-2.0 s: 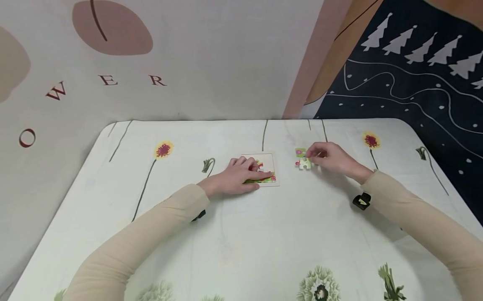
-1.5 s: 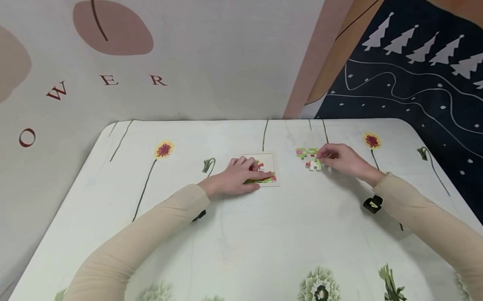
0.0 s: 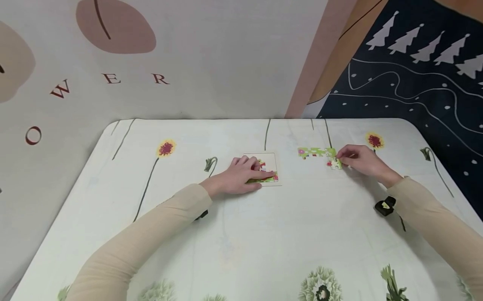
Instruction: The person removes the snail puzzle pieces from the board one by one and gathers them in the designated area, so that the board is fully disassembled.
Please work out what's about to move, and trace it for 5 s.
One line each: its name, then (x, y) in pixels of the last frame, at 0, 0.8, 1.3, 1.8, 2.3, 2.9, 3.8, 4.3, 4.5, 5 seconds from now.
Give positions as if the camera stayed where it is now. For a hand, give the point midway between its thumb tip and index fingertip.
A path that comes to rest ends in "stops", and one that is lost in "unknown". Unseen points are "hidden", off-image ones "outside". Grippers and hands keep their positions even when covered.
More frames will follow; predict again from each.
left hand: (261, 180) (261, 181) (253, 183) (246, 182) stops
right hand: (332, 158) (332, 157) (326, 155) (314, 155) (297, 155) (279, 158) (259, 160) stops

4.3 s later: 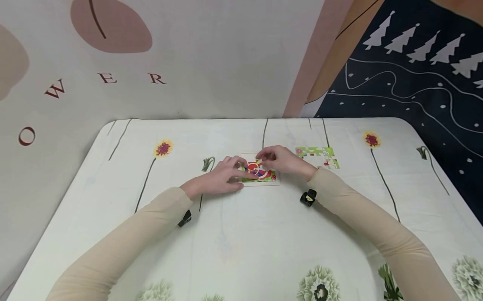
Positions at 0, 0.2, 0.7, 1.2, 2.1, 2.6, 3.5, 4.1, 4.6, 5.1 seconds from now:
red and yellow snail shell puzzle piece: (259, 166) (259, 166) (259, 165) (261, 164) (273, 162) (279, 163) (296, 164) (308, 164) (315, 164) (318, 163)
right hand: (253, 162) (253, 162) (254, 160) (256, 158) (269, 155) (276, 156) (292, 157) (305, 157) (311, 157) (314, 157)

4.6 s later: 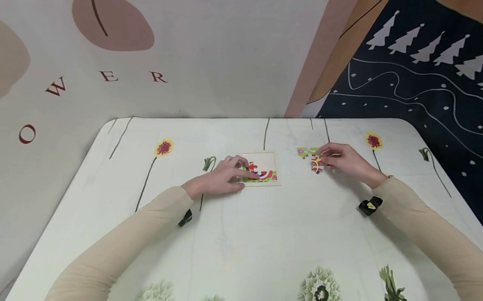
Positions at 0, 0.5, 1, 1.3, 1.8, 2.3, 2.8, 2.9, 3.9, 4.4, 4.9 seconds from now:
right hand: (313, 157) (315, 157) (316, 158) (316, 158) (316, 158) (308, 157) (295, 156) (290, 155) (261, 155) (254, 160) (249, 164)

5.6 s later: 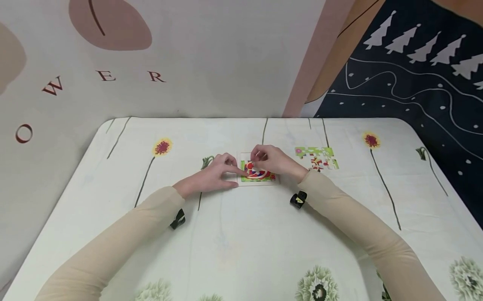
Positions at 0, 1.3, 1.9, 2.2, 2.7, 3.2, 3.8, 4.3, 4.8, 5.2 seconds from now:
green puzzle piece with red snail head: (248, 166) (255, 164) (263, 163) (269, 163) (280, 163) (290, 162) (302, 164) stops
right hand: (246, 163) (253, 159) (262, 159) (267, 158) (278, 158) (289, 158) (299, 158) stops

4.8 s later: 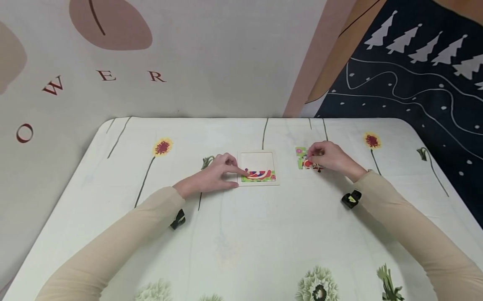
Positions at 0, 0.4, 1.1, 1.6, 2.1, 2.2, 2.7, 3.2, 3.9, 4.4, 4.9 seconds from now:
right hand: (302, 158) (301, 158) (302, 157) (294, 159) (282, 163) (279, 164) (268, 169) (266, 170) (266, 169) (267, 168) (275, 168)

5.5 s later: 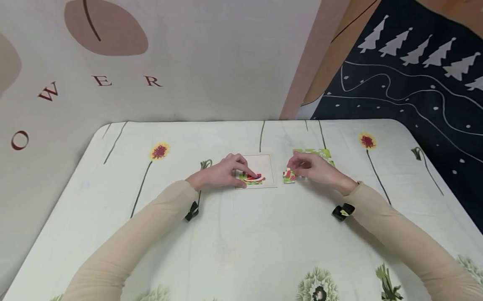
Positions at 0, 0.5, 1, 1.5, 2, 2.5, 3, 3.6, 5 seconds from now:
red and green corner puzzle piece: (289, 176) (300, 176) (310, 175) (324, 176) (333, 177) (335, 177) (335, 177) (335, 176) hidden
right hand: (284, 169) (295, 169) (306, 170) (320, 169) (329, 171) (331, 171) (330, 170) (329, 168) (276, 167)

